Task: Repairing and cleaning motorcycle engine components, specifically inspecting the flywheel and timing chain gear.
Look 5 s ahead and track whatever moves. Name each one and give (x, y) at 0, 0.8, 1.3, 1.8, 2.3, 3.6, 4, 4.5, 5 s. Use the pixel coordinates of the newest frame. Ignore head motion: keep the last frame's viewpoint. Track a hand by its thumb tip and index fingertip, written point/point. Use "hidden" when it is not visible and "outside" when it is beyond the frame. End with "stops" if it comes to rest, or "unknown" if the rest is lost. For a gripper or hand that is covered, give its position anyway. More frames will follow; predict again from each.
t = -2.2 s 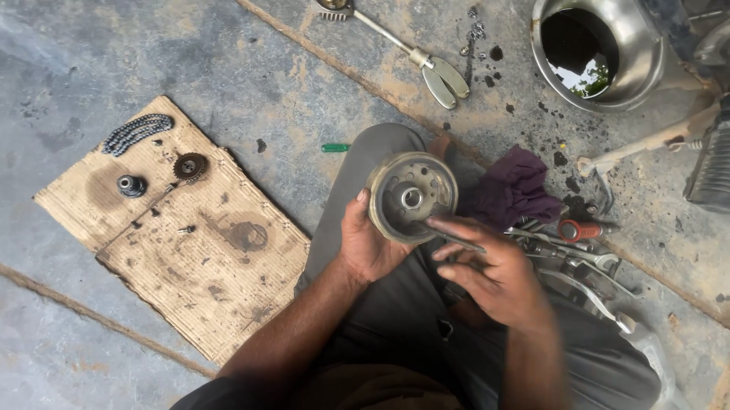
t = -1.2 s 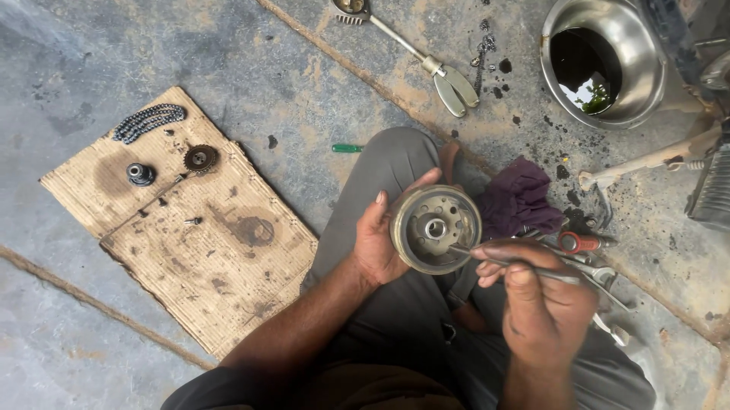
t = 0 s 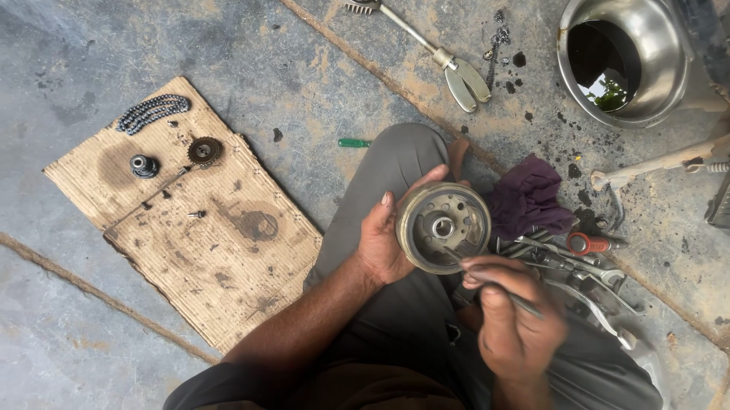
thin steel rod tool: (493, 282) (536, 337) (480, 275) (501, 279) (518, 275) (526, 220) (480, 238) (456, 270) (435, 302)
left hand: (384, 190)/(443, 171) (381, 185)/(441, 168) (381, 190)/(444, 172) (355, 188)/(438, 164) (383, 191)/(444, 185) (392, 203)/(448, 191) (398, 202)/(444, 196) (401, 214)/(442, 185) (399, 214)/(441, 182)
right hand: (500, 288)/(484, 276) (501, 322)/(500, 307) (468, 273)/(462, 261) (487, 275)/(471, 265) (538, 281)/(504, 272) (498, 214)/(492, 204) (461, 221)/(460, 212) (430, 258)/(429, 246) (411, 280)/(410, 266)

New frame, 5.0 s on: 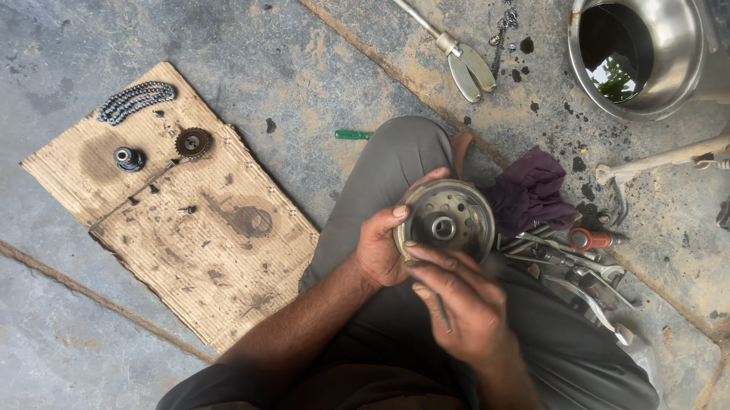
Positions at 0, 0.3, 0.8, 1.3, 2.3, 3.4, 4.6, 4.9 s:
thin steel rod tool: (436, 298) (449, 307) (468, 292) (564, 297) (474, 300) (497, 254) (505, 287) (484, 296)
left hand: (402, 206)/(445, 173) (401, 205)/(442, 173) (413, 214)/(448, 172) (406, 208)/(442, 166) (417, 215)/(444, 167) (420, 218)/(446, 170) (399, 204)/(447, 173) (397, 204)/(447, 173)
right hand: (412, 275)/(411, 261) (420, 289)/(421, 273) (450, 285)/(460, 273) (572, 292)/(570, 270) (466, 267)/(462, 255) (481, 236)/(492, 234) (501, 284)/(501, 271) (467, 288)/(471, 271)

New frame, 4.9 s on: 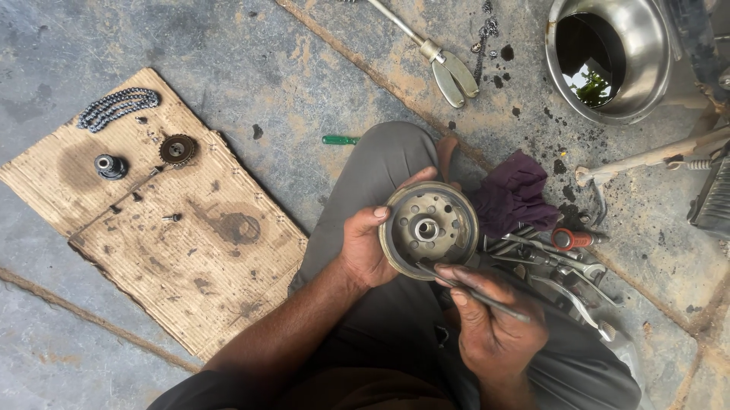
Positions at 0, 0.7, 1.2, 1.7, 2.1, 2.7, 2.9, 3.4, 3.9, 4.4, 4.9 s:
round metal flywheel: (429, 230) (425, 241) (414, 244) (411, 243) (407, 242) (409, 239) (409, 236) (416, 234) (429, 227) (426, 220) (429, 218)
thin steel rod tool: (473, 293) (434, 335) (401, 346) (386, 349) (377, 342) (383, 336) (386, 331) (387, 339) (380, 333) (396, 309) (436, 320)
left hand: (385, 206)/(434, 174) (362, 201)/(432, 177) (347, 187)/(424, 183) (348, 182)/(420, 186) (347, 181)/(415, 185) (348, 180)/(418, 182) (346, 177)/(417, 178) (347, 176)/(425, 176) (352, 173)/(430, 170) (348, 173)/(428, 164) (349, 173)/(429, 159)
right hand: (457, 286)/(460, 268) (417, 333)/(411, 322) (396, 348)/(382, 337) (386, 347)/(364, 337) (380, 346)/(357, 333) (378, 338)/(362, 328) (372, 333)/(368, 321) (387, 322)/(371, 315) (386, 316)/(366, 311) (386, 319)/(375, 315) (421, 342)/(421, 335)

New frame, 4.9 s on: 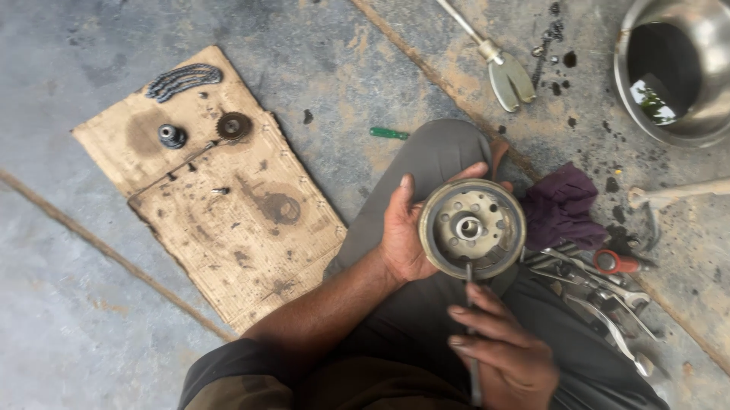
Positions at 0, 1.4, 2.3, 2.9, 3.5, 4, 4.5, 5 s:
round metal flywheel: (472, 229) (438, 193) (299, 175) (290, 188) stops
thin steel rod tool: (472, 333) (562, 305) (560, 299) (570, 278) (503, 252) (495, 245) (453, 230) (453, 230)
left hand: (402, 173)/(484, 168) (364, 161)/(457, 149) (320, 202)/(300, 142) (217, 225)/(174, 212) (238, 234)/(193, 221) (241, 238)/(194, 225) (239, 240)/(192, 224) (210, 206)/(141, 195)
right hand: (453, 352)/(455, 345) (588, 304)/(576, 302) (585, 295)/(577, 295) (592, 271)/(576, 271) (522, 239)/(502, 249) (498, 231)/(487, 247) (441, 229)/(444, 230) (442, 229)/(444, 227)

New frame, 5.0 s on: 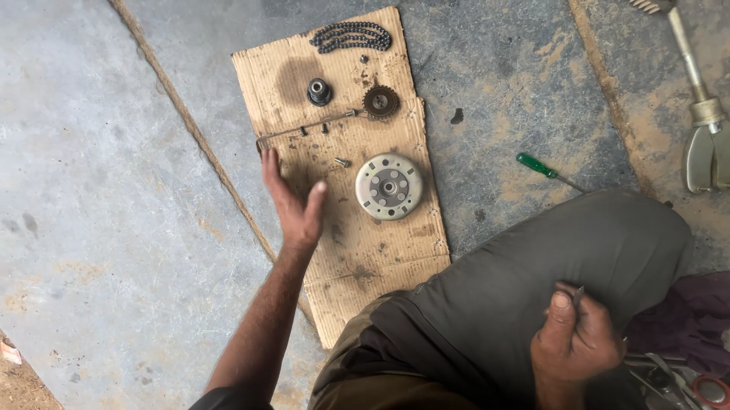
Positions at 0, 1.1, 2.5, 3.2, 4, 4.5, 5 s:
thin steel rod tool: (576, 300) (470, 277) hidden hidden hidden hidden hidden
small timing chain gear: (380, 102) (359, 106) outside outside outside outside (676, 380)
purple cloth rag: (684, 325) (684, 325) (711, 361) (695, 391) outside (686, 390) (696, 409)
left hand: (325, 181)/(268, 149) (334, 114)/(384, 64) outside outside outside outside outside
right hand: (565, 294)/(562, 290) (465, 279)/(465, 263) (694, 354)/(714, 365) outside outside outside/(679, 383) outside/(702, 399)

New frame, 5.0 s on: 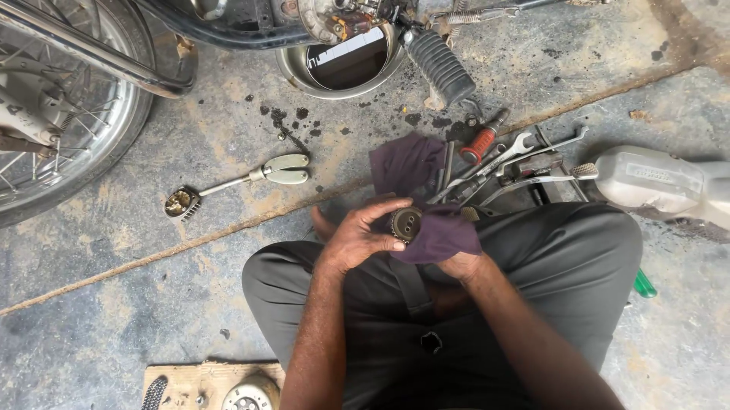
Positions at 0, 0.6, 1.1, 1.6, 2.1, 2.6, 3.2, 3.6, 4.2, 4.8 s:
small timing chain gear: (406, 224) (424, 200) (414, 199) (410, 208) (406, 219) (401, 218) (406, 214) (384, 223) (398, 201) (409, 183)
purple cloth rag: (428, 214) (425, 201) (417, 198) (415, 210) (413, 211) (410, 212) (411, 212) (399, 215) (402, 219) (400, 191)
left hand: (404, 253)/(409, 206) (413, 249)/(416, 248) (359, 209)/(369, 208) (401, 222)/(389, 205) (388, 217)/(389, 231) (386, 215)/(386, 225) (392, 231)/(393, 220) (356, 213)/(370, 208) (383, 233)/(379, 230) (393, 207)/(384, 193)
right hand: (420, 235)/(409, 219) (436, 209)/(430, 197) (435, 220)/(433, 204) (414, 230)/(414, 218) (422, 228)/(415, 215) (425, 222)/(418, 219) (406, 231)/(406, 222) (395, 240)/(397, 227) (404, 248)/(399, 234) (415, 209)/(409, 219)

